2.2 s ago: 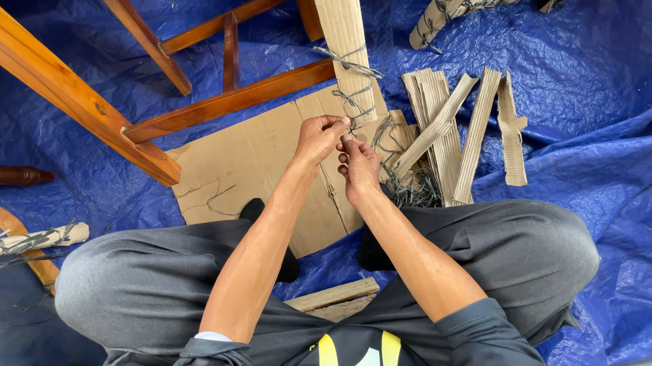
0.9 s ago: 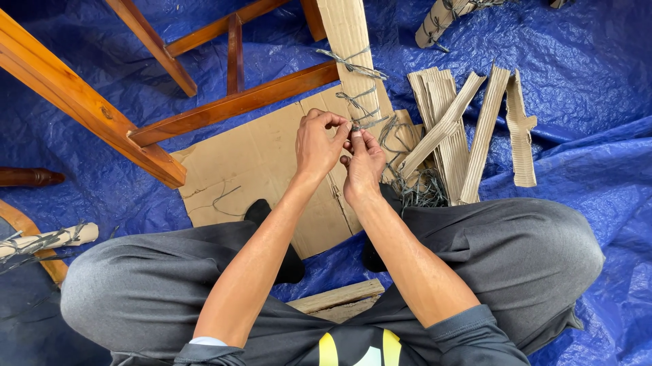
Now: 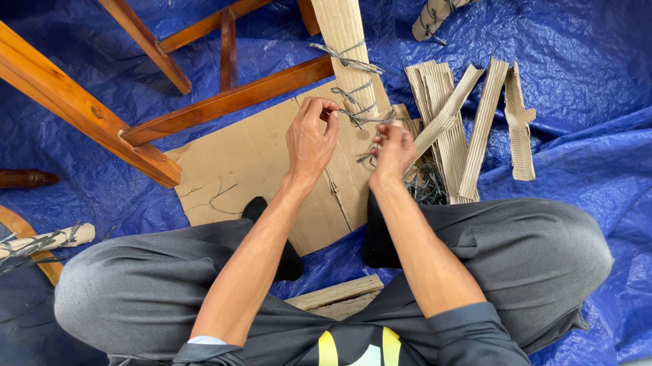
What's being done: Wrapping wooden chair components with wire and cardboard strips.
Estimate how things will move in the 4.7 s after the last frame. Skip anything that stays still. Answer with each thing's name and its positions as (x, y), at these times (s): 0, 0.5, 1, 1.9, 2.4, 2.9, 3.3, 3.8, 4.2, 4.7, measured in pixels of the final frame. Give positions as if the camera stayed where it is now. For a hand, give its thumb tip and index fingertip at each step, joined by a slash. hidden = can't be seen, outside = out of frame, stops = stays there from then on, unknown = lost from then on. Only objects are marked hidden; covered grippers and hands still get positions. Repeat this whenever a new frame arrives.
dark gray wire tie: (362, 119) (353, 140) stops
dark gray wire tie: hidden hidden (398, 147) (369, 21) (332, 24) (402, 24) (364, 10) (358, 36) (353, 26) (334, 62)
left hand: (333, 115)/(332, 110) (323, 127)/(323, 121) (296, 120)/(297, 114) (325, 13)/(337, 0) (286, 16)/(289, 30) (282, 114)/(290, 119) (297, 45)/(300, 46) (326, 40)/(330, 50) (299, 37)/(299, 46) (327, 72)/(326, 47)
right hand: (390, 122)/(383, 125) (375, 168)/(379, 166) (395, 152)/(402, 140) (350, 16)/(350, 4) (388, 24)/(392, 46) (412, 11)/(405, 26) (383, 14)/(377, 17) (356, 29)/(347, 26) (390, 15)/(396, 29) (342, 68)/(351, 68)

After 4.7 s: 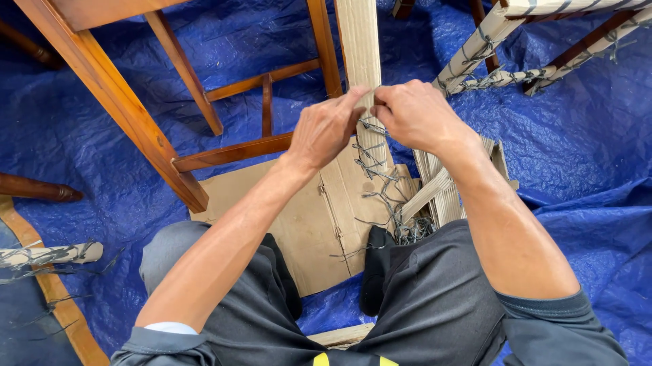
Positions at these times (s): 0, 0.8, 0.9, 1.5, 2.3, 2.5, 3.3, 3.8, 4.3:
dark gray wire tie: (369, 102) (368, 93) (362, 89) (354, 86) (353, 87) (355, 97) (367, 85) (362, 77) (357, 91)
left hand: (362, 109)/(364, 88) (366, 88)/(360, 88) (351, 88)/(341, 76) (359, 106)/(349, 111) (348, 87)/(344, 92) (354, 78)/(356, 109) (314, 60)/(325, 72) (361, 82)/(353, 88) (332, 79)/(329, 86)
right hand: (375, 107)/(381, 109) (376, 97)/(376, 87) (380, 99)/(383, 93) (363, 88)/(363, 80) (361, 93)/(359, 87) (358, 96)/(363, 91) (398, 80)/(406, 82) (374, 81)/(371, 74) (367, 86)/(370, 85)

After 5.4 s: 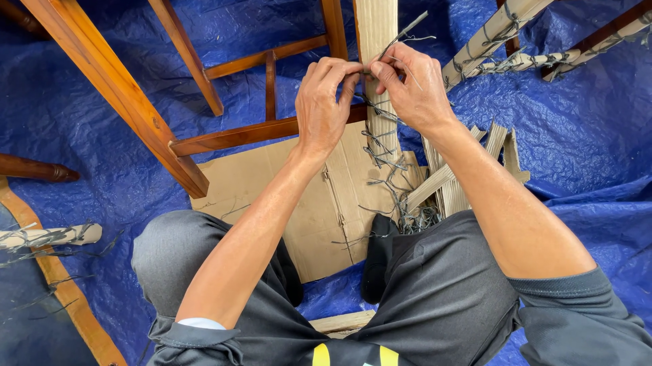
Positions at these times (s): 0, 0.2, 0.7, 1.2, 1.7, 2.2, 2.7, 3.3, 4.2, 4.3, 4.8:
dark gray wire tie: (370, 69) (370, 69) (371, 71) (368, 72) (369, 72) (364, 72) (380, 74) (387, 87) stops
dark gray wire tie: hidden hidden hidden hidden hidden hidden hidden (398, 181) (403, 50) (403, 42) (358, 39)
left hand: (356, 77)/(356, 71) (363, 86)/(364, 71) (367, 79)/(361, 73) (365, 76)/(363, 70) (370, 91)/(361, 80) (365, 87)/(359, 83) (357, 92)/(354, 89) (334, 78)/(336, 65) (343, 42)/(355, 21) (348, 43)/(360, 11) (359, 39)/(362, 33)
right hand: (373, 63)/(377, 69) (374, 64)/(378, 65) (374, 67)/(382, 62) (372, 77)/(375, 71) (374, 76)/(373, 76) (364, 71)/(370, 73) (400, 49)/(400, 59) (399, 179)/(399, 180) (407, 46)/(409, 37) (390, 39)/(388, 28) (396, 41)/(388, 30)

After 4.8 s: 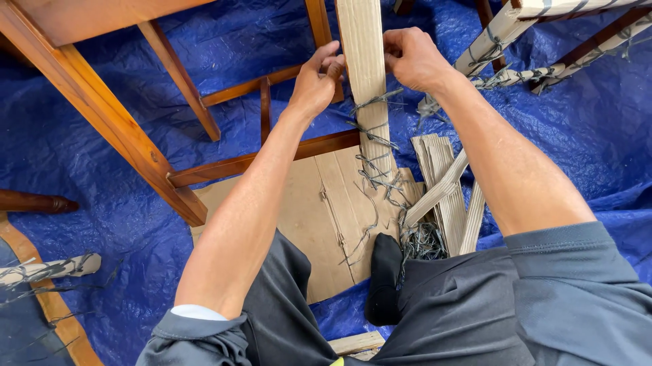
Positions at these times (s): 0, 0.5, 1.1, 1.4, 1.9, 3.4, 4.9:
dark gray wire tie: (344, 56) (348, 66) (384, 55) (378, 58) (355, 78) (348, 62) (355, 87)
left hand: (345, 56)/(348, 50) (328, 64)/(330, 65) (319, 67)/(313, 69) (319, 76)/(313, 80) (351, 77)/(343, 68) (336, 90)/(326, 93) (350, 64)/(344, 95)
right hand: (379, 57)/(371, 47) (389, 62)/(387, 58) (420, 70)/(402, 54) (411, 93)/(386, 66) (382, 81)/(361, 66) (361, 68)/(363, 66) (363, 86)/(358, 79)

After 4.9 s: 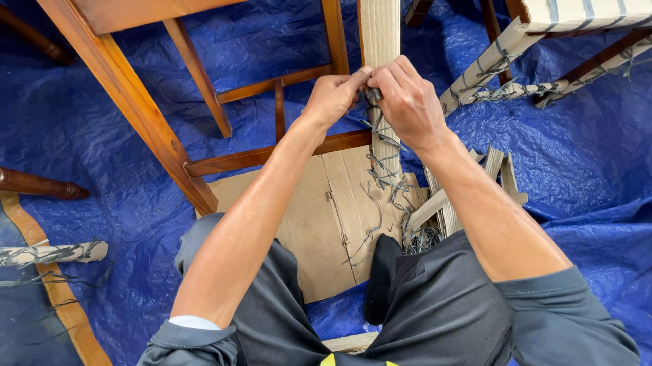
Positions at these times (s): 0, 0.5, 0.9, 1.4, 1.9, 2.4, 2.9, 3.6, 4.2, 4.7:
dark gray wire tie: (372, 89) (377, 76) (380, 75) (381, 75) (372, 72) (375, 75) (376, 77) (374, 72) (375, 70) (370, 68)
left hand: (367, 68)/(359, 98) (356, 71)/(357, 76) (355, 63)/(357, 64) (381, 81)/(377, 73) (372, 78)/(368, 74) (368, 82)/(364, 71) (360, 86)/(355, 86) (370, 63)/(365, 69) (370, 79)/(369, 63) (366, 71)/(360, 69)
right hand: (380, 89)/(377, 82) (398, 80)/(411, 84) (394, 65)/(402, 70) (384, 62)/(389, 66) (386, 78)/(380, 68) (379, 78)/(385, 77) (383, 75)/(377, 75) (372, 77)/(371, 72) (377, 68)/(375, 70) (374, 69)/(374, 66)

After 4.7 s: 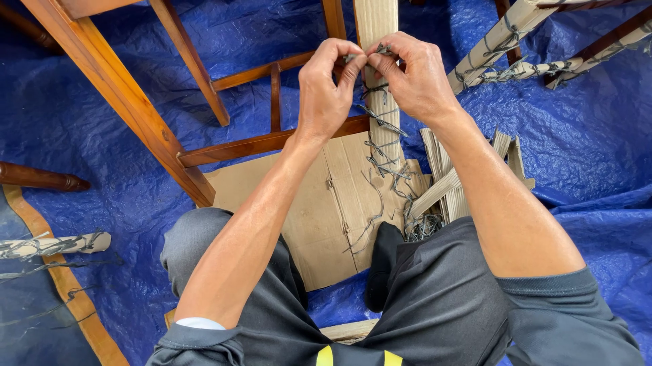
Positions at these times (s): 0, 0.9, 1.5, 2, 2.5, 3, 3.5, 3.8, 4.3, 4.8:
dark gray wire tie: (367, 54) (374, 62) (373, 64) (376, 62) (377, 63) (375, 61) (379, 45) stops
dark gray wire tie: hidden hidden hidden hidden hidden hidden hidden hidden (400, 177) (412, 147)
left hand: (363, 57)/(356, 55) (367, 62)/(363, 55) (368, 57)/(363, 57) (367, 58)/(370, 48) (363, 55)/(364, 50) (359, 54)/(359, 51) (344, 48)/(352, 23) (345, 46)/(349, 23) (342, 50)/(354, 24) (337, 56)/(349, 31)
right hand: (372, 54)/(372, 51) (372, 67)/(378, 58) (378, 62)/(383, 54) (380, 64)/(386, 56) (389, 74)/(391, 71) (389, 76)/(391, 70) (432, 136)/(436, 138) (406, 187)/(407, 188) (393, 176)/(399, 172) (417, 140)/(416, 141)

